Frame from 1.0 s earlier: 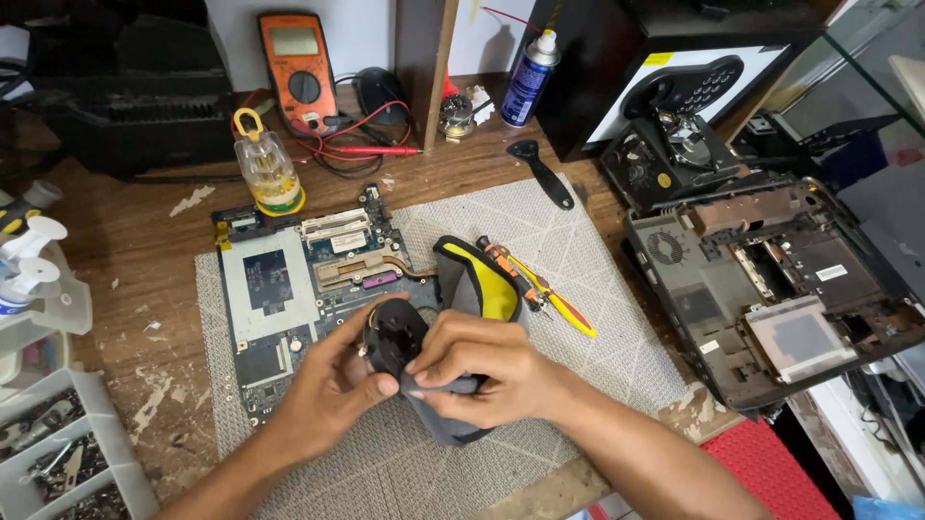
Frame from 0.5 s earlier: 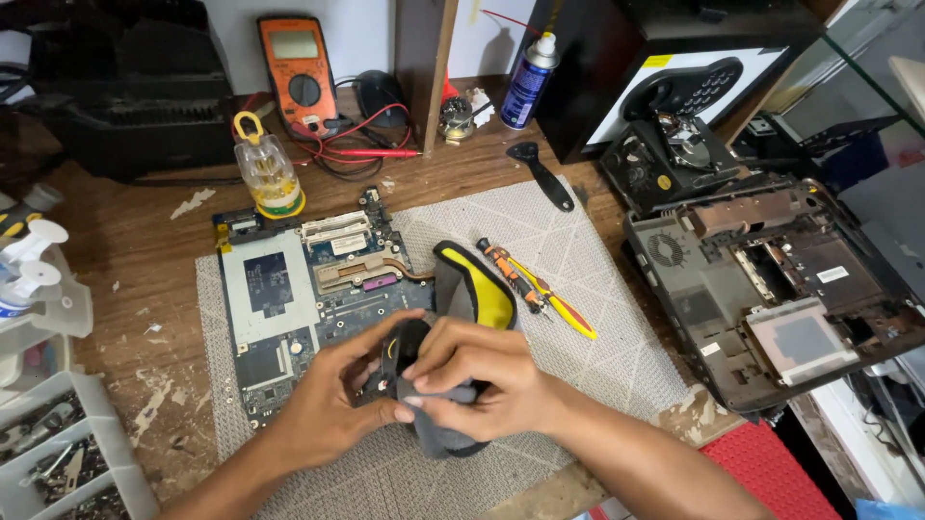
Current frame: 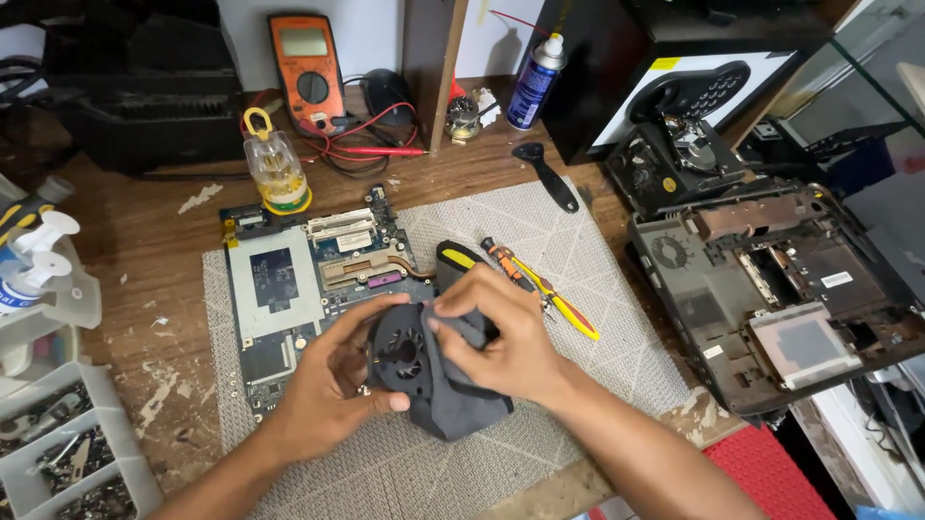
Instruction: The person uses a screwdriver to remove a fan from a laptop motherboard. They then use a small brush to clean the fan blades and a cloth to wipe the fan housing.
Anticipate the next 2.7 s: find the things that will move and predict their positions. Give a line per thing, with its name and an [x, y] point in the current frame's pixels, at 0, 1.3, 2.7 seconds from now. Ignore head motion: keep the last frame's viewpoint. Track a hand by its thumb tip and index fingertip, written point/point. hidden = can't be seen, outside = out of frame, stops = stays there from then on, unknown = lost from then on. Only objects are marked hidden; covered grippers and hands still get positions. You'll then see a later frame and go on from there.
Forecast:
left hand: [410, 405]/[406, 303] [412, 404]/[424, 305] [401, 395]/[437, 327]
right hand: [433, 323]/[443, 322] [427, 374]/[437, 365] [431, 329]/[440, 325]

